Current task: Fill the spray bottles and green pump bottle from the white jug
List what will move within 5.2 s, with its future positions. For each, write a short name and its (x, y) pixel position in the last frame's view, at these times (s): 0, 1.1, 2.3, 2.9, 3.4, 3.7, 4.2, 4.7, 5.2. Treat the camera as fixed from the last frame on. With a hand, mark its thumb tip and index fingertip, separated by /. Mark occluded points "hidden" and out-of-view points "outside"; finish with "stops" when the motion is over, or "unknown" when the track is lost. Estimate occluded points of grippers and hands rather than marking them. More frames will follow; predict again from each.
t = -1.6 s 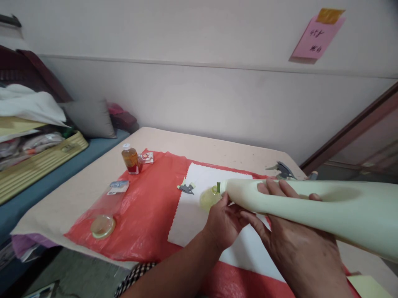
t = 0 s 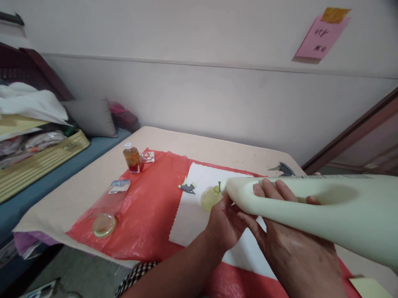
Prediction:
white jug with green spout: (330, 209) (330, 212) (317, 184) (253, 184) stops
grey trigger spray head with tube: (188, 189) (188, 189) (188, 189) (188, 189) (188, 189) (188, 189) (184, 184) (185, 165) (182, 163)
left hand: (230, 187)/(249, 185) (227, 188)/(244, 187) (197, 168)/(207, 166) (186, 163)/(195, 162) (176, 160)/(182, 159) (197, 179)/(195, 176) (192, 193)/(197, 188) (191, 163)/(188, 163) (193, 165)/(187, 156)
right hand: (251, 207)/(255, 184) (252, 207)/(259, 184) (299, 197)/(331, 178) (251, 189)/(264, 183) unknown

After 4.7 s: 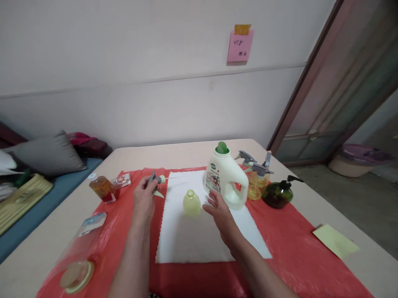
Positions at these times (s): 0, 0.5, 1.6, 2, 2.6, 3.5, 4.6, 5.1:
clear yellow spray bottle: (192, 204) (192, 204) (192, 204) (192, 204) (192, 204) (196, 196) (193, 200) (187, 206)
grey trigger spray head with tube: (155, 180) (142, 182) (189, 189) (186, 190) (185, 192) (176, 168) (159, 178) (159, 178)
left hand: (157, 177)/(156, 177) (149, 181)/(142, 174) (192, 191)/(187, 176) (191, 191)/(177, 175) unknown
right hand: (204, 203)/(208, 190) (203, 203)/(207, 191) (201, 207)/(205, 192) (201, 209)/(202, 192) (204, 207)/(205, 192) (207, 202)/(202, 188) (198, 210)/(203, 191) (200, 205)/(195, 197)

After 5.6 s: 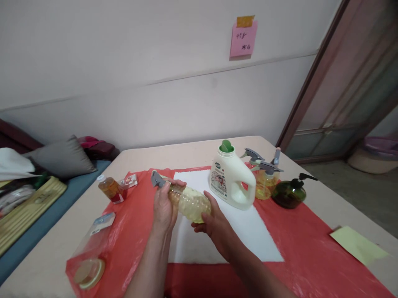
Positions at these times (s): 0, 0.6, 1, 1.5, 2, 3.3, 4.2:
white jug with green spout: (231, 175) (231, 175) (231, 175) (231, 175) (231, 175) (231, 175) (222, 178)
clear yellow spray bottle: (192, 203) (191, 204) (191, 203) (193, 204) (199, 197) (277, 204) (278, 208)
grey trigger spray head with tube: (159, 180) (158, 179) (160, 179) (162, 181) (173, 169) (292, 186) (287, 188)
left hand: (169, 182)/(173, 183) (169, 181)/(174, 183) (168, 181)/(174, 182) (170, 181)/(175, 183) (200, 196)/(193, 183) (216, 215)/(214, 203) (210, 235)/(210, 219)
right hand: (203, 205)/(201, 195) (206, 201)/(198, 204) (205, 202)/(200, 202) (204, 203)/(198, 205) (212, 195)/(204, 200) (285, 194)/(293, 188) (241, 189)/(244, 186)

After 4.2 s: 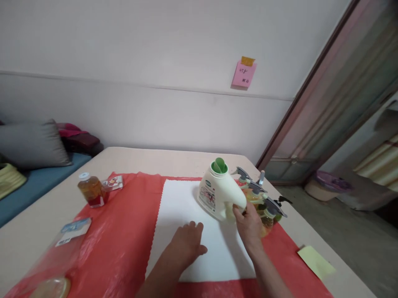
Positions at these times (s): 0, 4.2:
white jug with green spout: (220, 192) (193, 172)
right hand: (234, 204)/(235, 202) outside

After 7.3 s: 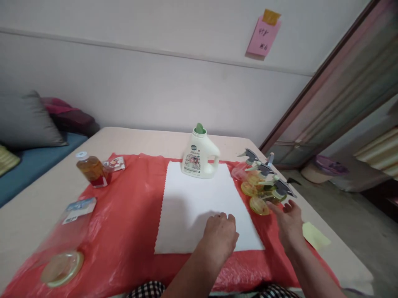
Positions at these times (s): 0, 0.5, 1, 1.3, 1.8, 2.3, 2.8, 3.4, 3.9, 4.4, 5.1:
clear yellow spray bottle: (262, 204) (242, 200) (219, 196) (212, 198) (232, 197) (253, 201) (276, 205) (276, 205) (276, 205) (269, 205) (260, 231)
grey trigger spray head with tube: (282, 189) (262, 184) (238, 179) (218, 182) (244, 179) (265, 184) (287, 189) (287, 189) (287, 189) (284, 187) (274, 187)
left hand: (237, 234)/(232, 226) (234, 234)/(229, 223) (221, 224)/(217, 217) (207, 216)/(199, 209) (212, 225)/(207, 209) (213, 227)/(208, 210) (212, 205)/(211, 191) (213, 199)/(192, 173) (210, 199)/(192, 174) (214, 201)/(199, 181) unknown

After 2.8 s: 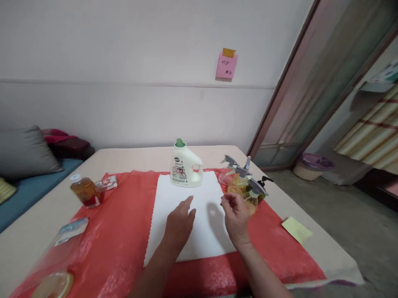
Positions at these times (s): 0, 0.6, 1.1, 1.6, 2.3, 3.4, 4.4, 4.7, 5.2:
clear yellow spray bottle: (250, 204) (250, 204) (250, 204) (245, 204) (227, 225) (226, 231) (189, 198) (194, 196) (198, 151)
grey trigger spray head with tube: (257, 188) (257, 188) (257, 188) (254, 186) (235, 185) (236, 188) (207, 204) (202, 203) (193, 201)
left hand: (192, 210)/(192, 197) (192, 204)/(174, 183) (190, 204)/(174, 184) (194, 206)/(181, 190) unknown
right hand: (224, 198)/(225, 193) (221, 203)/(224, 179) (234, 197)/(233, 183) (247, 188)/(249, 189) (233, 194)/(227, 196) (237, 192)/(231, 195) (206, 206)/(209, 204) (205, 197)/(199, 189) (201, 150)/(207, 143)

